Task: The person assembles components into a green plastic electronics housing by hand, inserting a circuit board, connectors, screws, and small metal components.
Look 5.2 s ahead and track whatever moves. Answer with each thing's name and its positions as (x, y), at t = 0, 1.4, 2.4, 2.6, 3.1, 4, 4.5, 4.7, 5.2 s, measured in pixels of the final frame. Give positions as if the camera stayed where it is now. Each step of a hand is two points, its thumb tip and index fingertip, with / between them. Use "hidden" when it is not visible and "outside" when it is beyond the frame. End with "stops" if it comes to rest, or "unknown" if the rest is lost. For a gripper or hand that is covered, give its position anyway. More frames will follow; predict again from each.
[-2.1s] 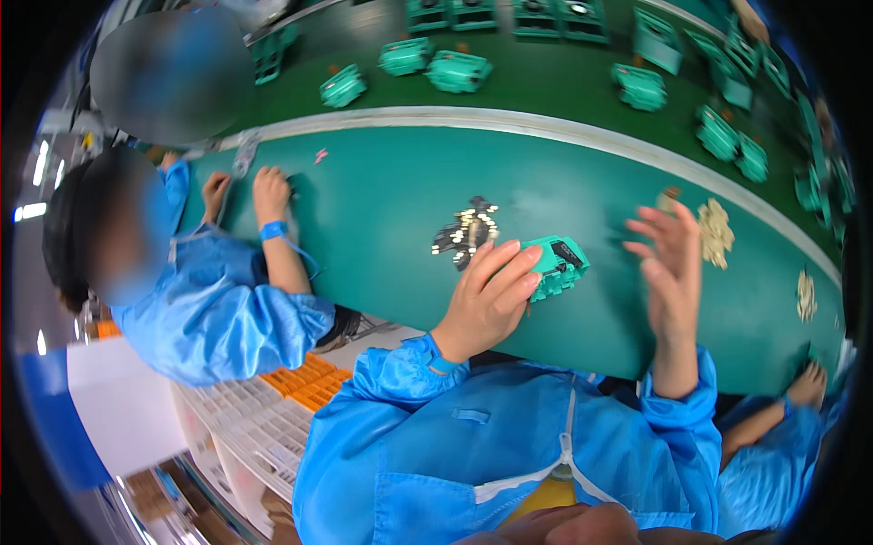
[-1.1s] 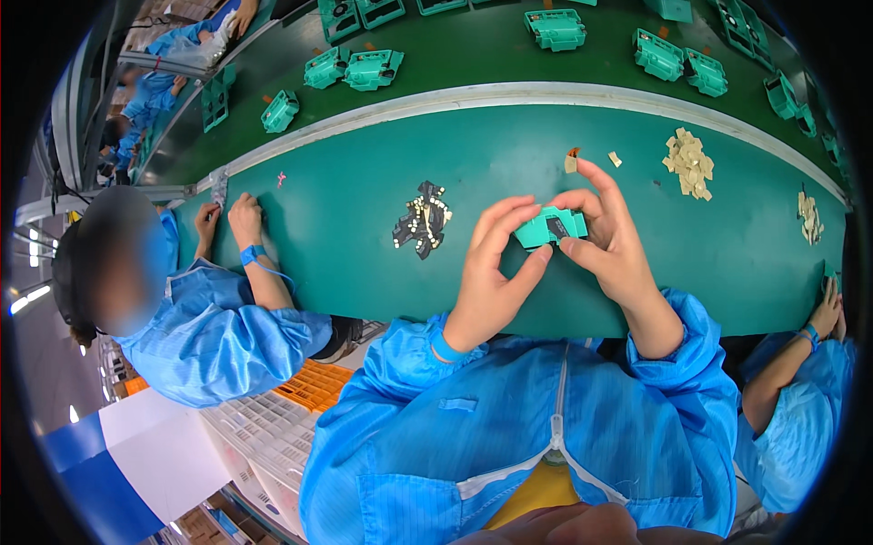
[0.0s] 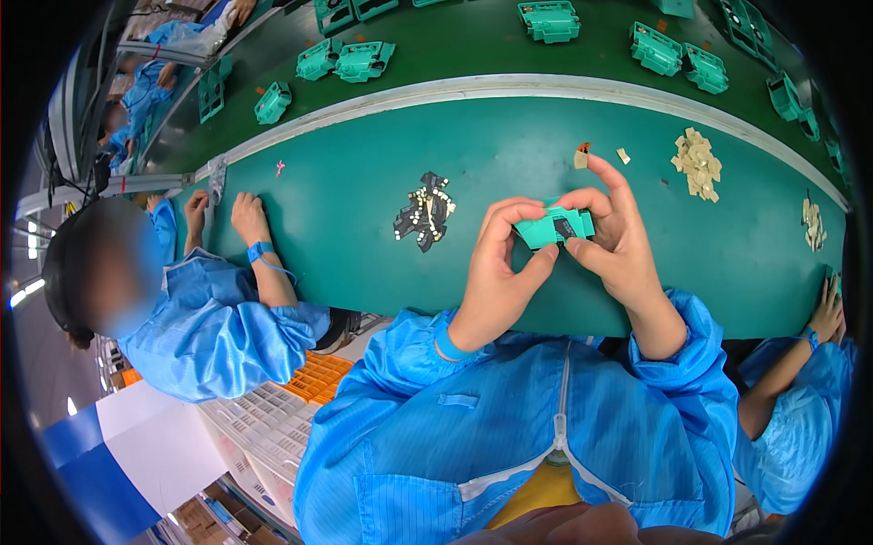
green plastic housing: (554, 228) (552, 228) (557, 231) (558, 226) (570, 217) (575, 184) (571, 191) (577, 196) (590, 200)
small black flex cable: (582, 151) (596, 175) (593, 161) (596, 152) (603, 145) (608, 153) (623, 143) (611, 149) (601, 148)
left hand: (547, 255)/(543, 211) (543, 268)/(547, 266) (551, 256)/(534, 225) (550, 259)/(531, 209) (570, 256)/(537, 184) (562, 220)/(524, 165) (551, 212)/(525, 164) (555, 223)/(518, 164) (567, 241)/(524, 171)
right hand: (572, 243)/(584, 156) (566, 263)/(592, 183) (573, 255)/(594, 167) (581, 246)/(597, 157) (588, 226)/(600, 154) (644, 166)/(606, 154) (617, 196)/(619, 152) (624, 197)/(608, 153) (639, 198)/(601, 148)

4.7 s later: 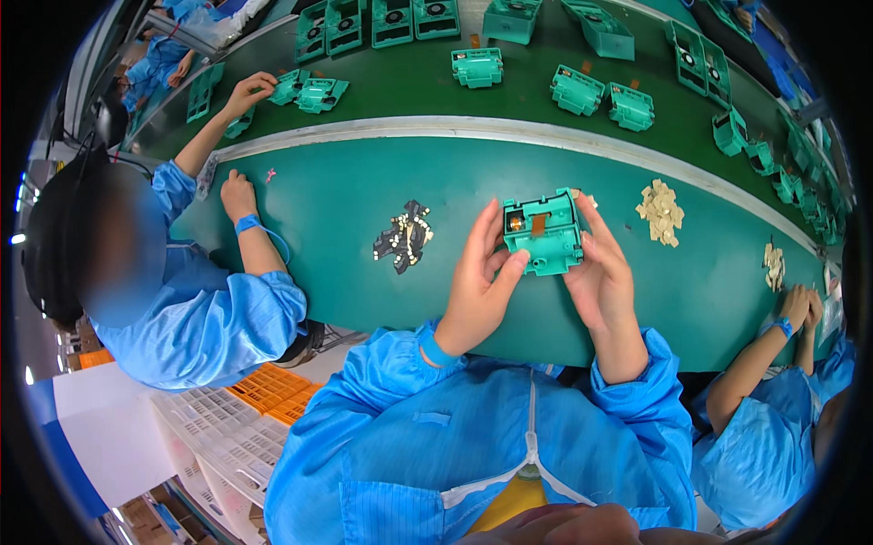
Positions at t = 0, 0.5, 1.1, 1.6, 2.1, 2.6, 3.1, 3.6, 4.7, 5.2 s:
green plastic housing: (543, 233) (554, 237) (555, 256) (548, 255) (533, 242) (537, 246) (536, 245) (557, 237) (558, 227) (557, 226)
small black flex cable: (578, 193) (569, 192) (615, 178) (606, 180) (598, 176) (596, 185) (601, 185) (628, 190) (598, 229) (597, 227)
left hand: (521, 256)/(493, 200) (531, 272)/(498, 206) (525, 286)/(513, 230) (522, 274)/(501, 212) (505, 244)/(506, 209) (512, 247)/(517, 216) (511, 245)/(516, 216) (523, 263)/(518, 250) (525, 266)/(525, 257) (524, 265)/(524, 255)
right hand: (585, 236)/(576, 197) (599, 238)/(570, 192) (593, 242)/(608, 182) (602, 228)/(601, 184) (577, 248)/(592, 180) (569, 248)/(592, 188) (567, 256)/(596, 188) (559, 258)/(622, 195) (551, 263)/(611, 211) (550, 261)/(609, 209)

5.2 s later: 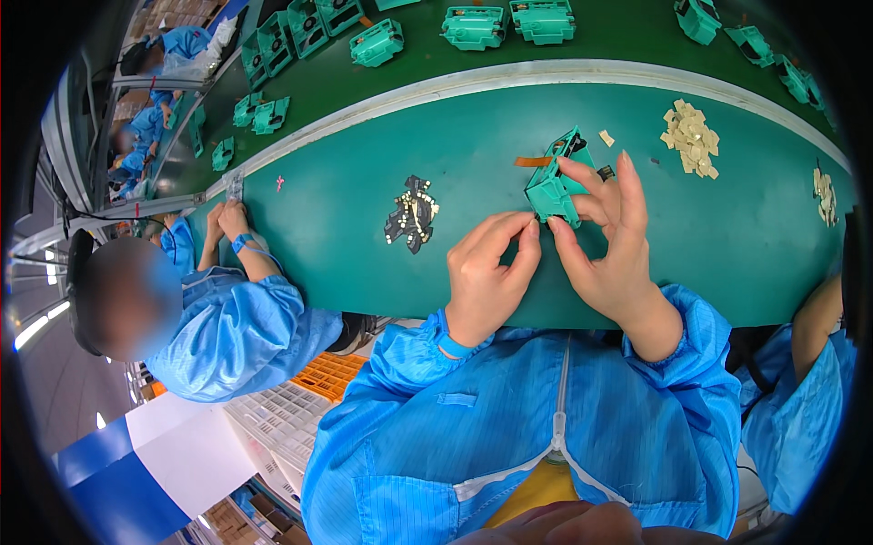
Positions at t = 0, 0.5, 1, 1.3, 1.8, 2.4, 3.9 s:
green plastic housing: (559, 178) (560, 178) (553, 184) (550, 180) (507, 193) (372, 189) hidden
small black flex cable: (606, 173) (605, 175) (608, 165) (607, 160) (570, 154) (574, 158) hidden
left hand: (532, 229)/(530, 218) (531, 231)/(529, 219) (532, 226)/(529, 216) (535, 225)/(533, 214) (517, 248)/(467, 182) (395, 209)/(336, 192) (521, 189)/(519, 169)
right hand: (559, 221)/(614, 148) (559, 223)/(612, 148) (559, 223)/(623, 138) (559, 217)/(624, 127) (522, 231)/(581, 123) (536, 231)/(585, 131) (551, 233)/(566, 163)

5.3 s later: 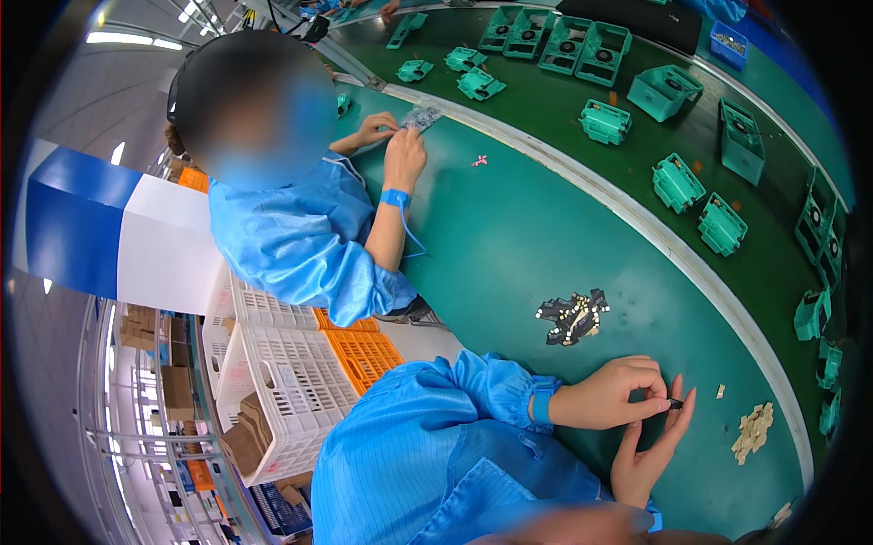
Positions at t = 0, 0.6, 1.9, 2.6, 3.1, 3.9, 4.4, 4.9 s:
green plastic housing: (813, 313) (813, 313) (813, 313) (813, 313) (813, 313) (813, 313) (804, 297) (731, 391)
small black flex cable: (674, 403) (678, 408) hidden (671, 378) (685, 384) (707, 394) (749, 376) (785, 356)
left hand: (662, 406)/(651, 404) (664, 409)/(654, 405) (659, 429)/(659, 424) (662, 379)/(669, 367) (677, 364)/(676, 356) (677, 397)/(688, 387) (685, 400)/(693, 389) (682, 396)/(691, 382)
right hand: (640, 419)/(693, 387) (660, 420)/(706, 394) (652, 447)/(675, 422) (675, 401)/(689, 390) (678, 400)/(689, 392) (702, 408)/(703, 396) (803, 279)/(840, 269) (738, 403)/(785, 356)

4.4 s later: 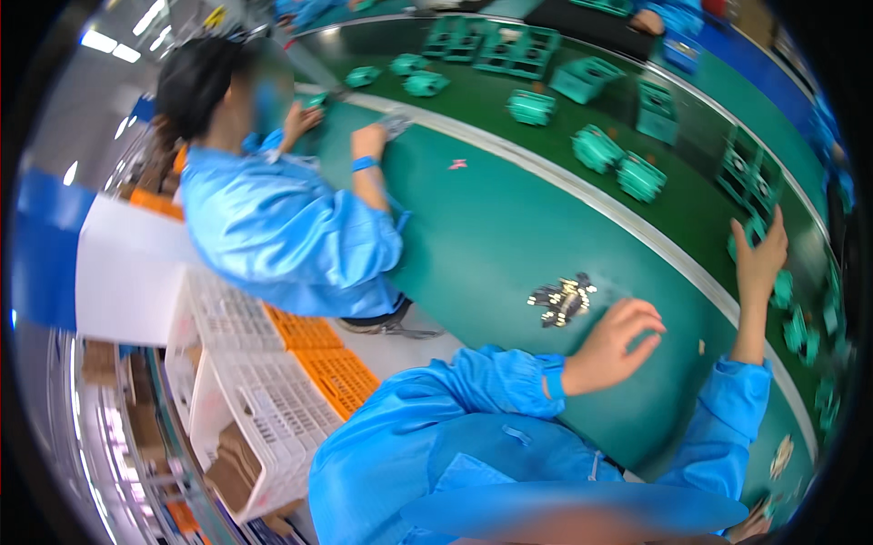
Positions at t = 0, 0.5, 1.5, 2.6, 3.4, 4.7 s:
green plastic housing: (746, 238) (693, 330) (674, 385) (666, 381) (662, 387) (668, 397)
small black flex cable: (708, 311) (738, 288) (698, 404) (690, 401) stops
left hand: (652, 340)/(658, 329) (648, 336)/(654, 322) (642, 388)/(670, 348) (626, 403)/(669, 351) (628, 397)/(661, 350) (646, 399)/(663, 354)
right hand: (741, 224)/(778, 208) (704, 338)/(739, 289) (696, 406)/(698, 400) (686, 397)/(685, 396) stops

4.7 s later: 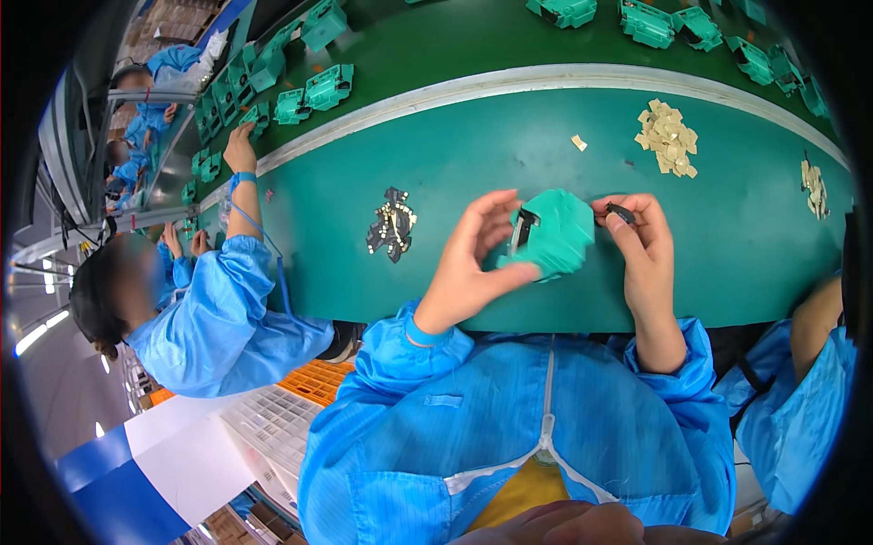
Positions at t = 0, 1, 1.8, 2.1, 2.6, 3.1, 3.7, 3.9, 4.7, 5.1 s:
green plastic housing: (551, 234) (540, 224) (519, 228) (513, 222) (513, 222) (513, 222) (516, 223) (519, 222) (512, 224) (512, 225)
small black flex cable: (618, 213) (603, 188) (576, 253) (569, 250) (566, 268) (564, 283) (585, 247) (580, 252) (648, 199) (682, 213)
left hand: (524, 256)/(518, 190) (525, 263)/(497, 186) (533, 263)/(508, 186) (523, 258)/(508, 221) (544, 272)/(536, 273) (544, 279)/(546, 281) (538, 259)/(507, 197) (541, 260)/(510, 198) (518, 251)/(484, 197) (513, 238)/(480, 191)
right hand: (609, 219)/(614, 209) (605, 238)/(605, 193) (582, 251)/(588, 249) (573, 258)/(580, 255) (559, 275)/(568, 255) (570, 288)/(567, 287) (574, 255)/(582, 251) (569, 256)/(577, 252) (667, 219)/(662, 193) (697, 228)/(694, 205)

